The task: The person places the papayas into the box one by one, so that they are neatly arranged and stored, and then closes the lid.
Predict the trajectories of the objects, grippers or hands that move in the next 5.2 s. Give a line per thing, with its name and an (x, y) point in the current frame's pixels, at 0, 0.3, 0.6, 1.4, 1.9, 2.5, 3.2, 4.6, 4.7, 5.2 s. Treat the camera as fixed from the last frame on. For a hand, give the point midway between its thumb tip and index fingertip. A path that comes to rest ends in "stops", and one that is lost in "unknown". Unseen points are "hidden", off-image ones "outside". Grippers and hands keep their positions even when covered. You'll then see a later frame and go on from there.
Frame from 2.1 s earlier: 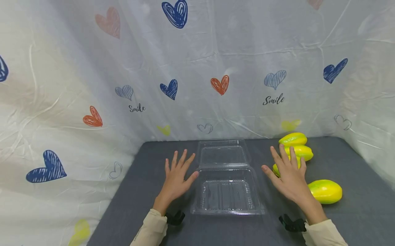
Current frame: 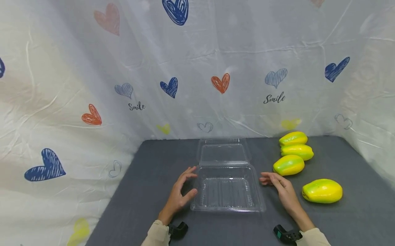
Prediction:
right hand: (265, 174) (267, 176) (267, 177) (266, 177) (262, 177) (272, 177) (294, 178) (314, 186) stops

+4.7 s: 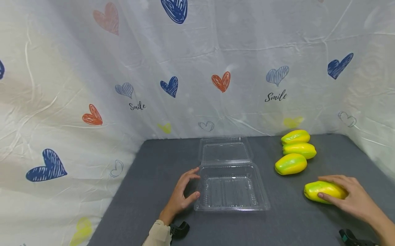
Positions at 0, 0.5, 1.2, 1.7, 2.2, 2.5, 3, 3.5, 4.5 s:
yellow-green papaya: (325, 191) (324, 191) (323, 189) (318, 185) (311, 181) (305, 178) (297, 174) (292, 173) (282, 172)
right hand: (316, 186) (317, 187) (316, 185) (311, 182) (305, 178) (299, 175) (292, 171) (287, 170) (277, 170)

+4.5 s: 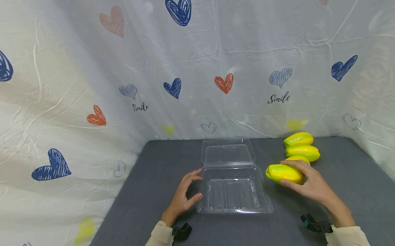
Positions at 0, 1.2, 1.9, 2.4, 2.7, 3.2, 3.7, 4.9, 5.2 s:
yellow-green papaya: (285, 174) (273, 175) (263, 173) (258, 171) (256, 171) (253, 170) (247, 171) (235, 175) (231, 177)
right hand: (280, 172) (269, 173) (260, 172) (255, 171) (254, 171) (251, 170) (245, 170) (232, 175) (228, 177)

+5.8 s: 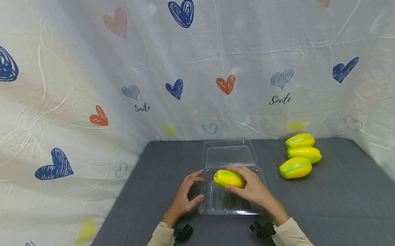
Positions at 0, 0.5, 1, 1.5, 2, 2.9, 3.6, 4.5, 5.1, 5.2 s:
yellow-green papaya: (229, 180) (226, 180) (224, 179) (220, 178) stops
right hand: (224, 178) (221, 179) (220, 178) (216, 178) (214, 177) (213, 177) (214, 178) (215, 177) (220, 175) (221, 175)

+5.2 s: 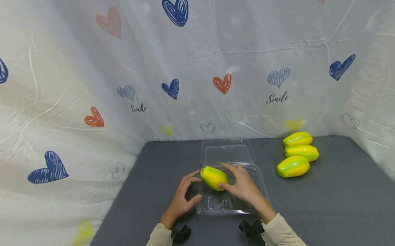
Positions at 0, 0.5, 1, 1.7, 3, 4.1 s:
right hand: (219, 175) (228, 172) (245, 165) (255, 164) (275, 161) (287, 159)

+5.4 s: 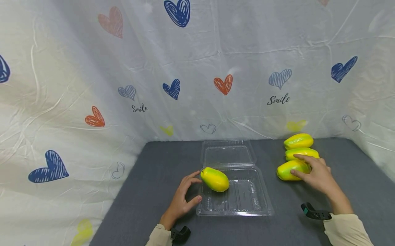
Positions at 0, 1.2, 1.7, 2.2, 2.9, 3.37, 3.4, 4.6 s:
yellow-green papaya: (293, 170) (292, 173) (291, 174) (291, 174) (290, 173) (289, 173) (289, 173) (285, 170)
right hand: (291, 164) (290, 169) (288, 169) (287, 169) (285, 168) (284, 168) stops

